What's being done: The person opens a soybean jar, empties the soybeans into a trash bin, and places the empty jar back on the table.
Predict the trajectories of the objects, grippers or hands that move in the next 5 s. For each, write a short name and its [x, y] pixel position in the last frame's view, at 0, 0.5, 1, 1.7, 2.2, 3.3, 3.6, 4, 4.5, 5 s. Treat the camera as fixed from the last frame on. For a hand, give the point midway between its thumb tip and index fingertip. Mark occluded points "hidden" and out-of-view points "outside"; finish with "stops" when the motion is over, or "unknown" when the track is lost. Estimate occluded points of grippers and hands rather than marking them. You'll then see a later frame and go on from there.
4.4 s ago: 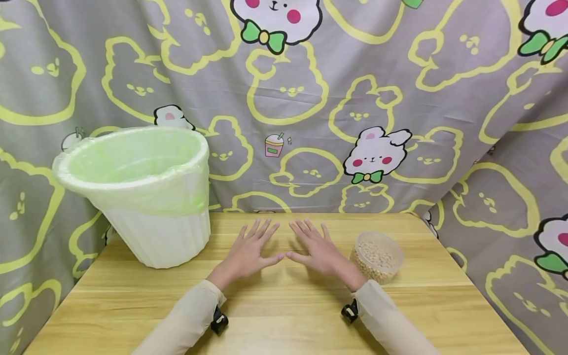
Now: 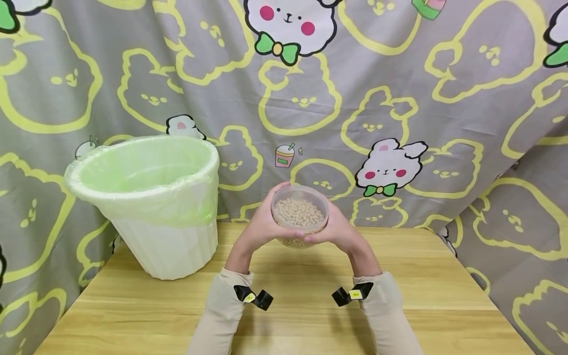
clear plastic jar: [300, 217] [301, 216] [300, 212] [303, 216] [301, 214] [317, 207] [329, 201] [332, 201] [326, 203] [325, 204]
round translucent lid: [300, 208] [302, 207] [301, 202] [304, 205] [301, 202] [270, 191] [267, 199] [281, 216] [289, 236] [288, 245]
left hand: [297, 208] [299, 207] [298, 204] [295, 203] [296, 201] [262, 191] [260, 199] [276, 216] [285, 232] [285, 241]
right hand: [302, 215] [304, 213] [305, 210] [306, 213] [304, 210] [320, 204] [333, 199] [336, 199] [330, 200] [330, 201]

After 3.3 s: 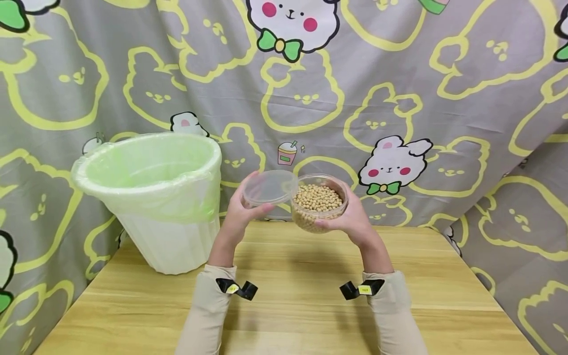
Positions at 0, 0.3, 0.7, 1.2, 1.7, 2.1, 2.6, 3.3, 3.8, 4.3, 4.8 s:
clear plastic jar: [318, 204] [330, 199] [333, 198] [327, 200] [326, 202] [326, 202] [325, 202] [324, 203] [326, 204] [332, 202] [328, 195]
round translucent lid: [271, 188] [268, 196] [283, 214] [291, 233] [289, 243] [287, 245] [287, 248] stops
left hand: [264, 188] [262, 196] [278, 213] [286, 230] [287, 239] [283, 243] [282, 247] [283, 248] [284, 227] [237, 172] [197, 171]
right hand: [322, 202] [335, 197] [338, 196] [332, 198] [332, 199] [331, 199] [329, 200] [329, 200] [331, 201] [337, 200] [332, 193]

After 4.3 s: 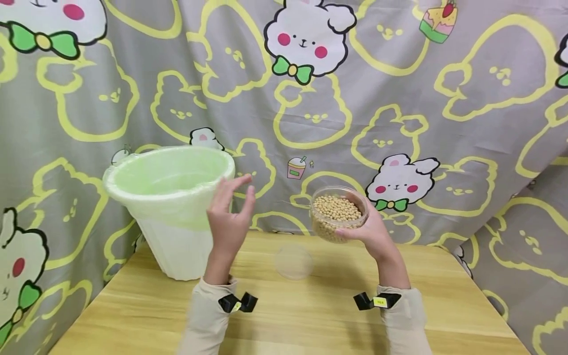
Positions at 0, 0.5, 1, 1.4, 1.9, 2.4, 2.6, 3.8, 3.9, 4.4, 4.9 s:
clear plastic jar: [338, 214] [334, 207] [297, 168] [266, 151] [246, 144] [243, 141] [239, 142] [233, 143] stops
left hand: [250, 182] [214, 180] stops
right hand: [343, 212] [339, 205] [301, 161] [267, 144] [245, 138] [242, 136] [238, 137] [233, 140] stops

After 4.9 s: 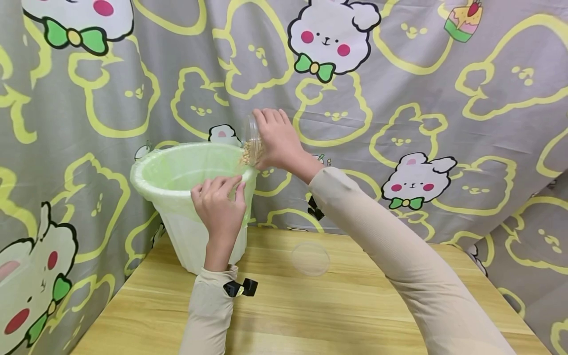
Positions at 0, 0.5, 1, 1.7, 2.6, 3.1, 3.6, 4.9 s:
clear plastic jar: [254, 141] [252, 142] [249, 142] [245, 143] [242, 143] [241, 143] [238, 145] [238, 136]
right hand: [255, 140] [252, 141] [249, 142] [246, 141] [243, 139] [240, 139] [236, 134] [240, 123]

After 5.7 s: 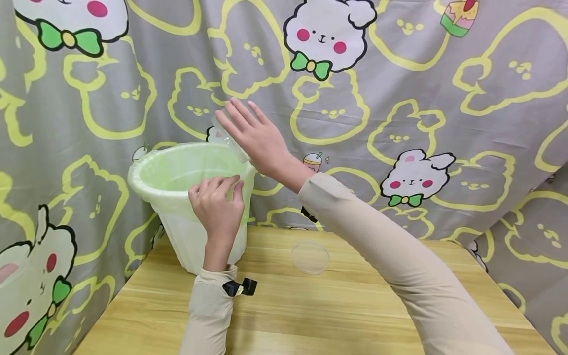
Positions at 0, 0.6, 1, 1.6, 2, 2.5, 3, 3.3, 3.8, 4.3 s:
clear plastic jar: [233, 137] [238, 139] [278, 144] [357, 170] [392, 202] [397, 230] [382, 249] [376, 254] [365, 256] [357, 255]
right hand: [235, 129] [244, 129] [279, 143] [362, 171] [397, 201] [404, 229] [389, 243] [382, 248] [371, 256] [364, 256]

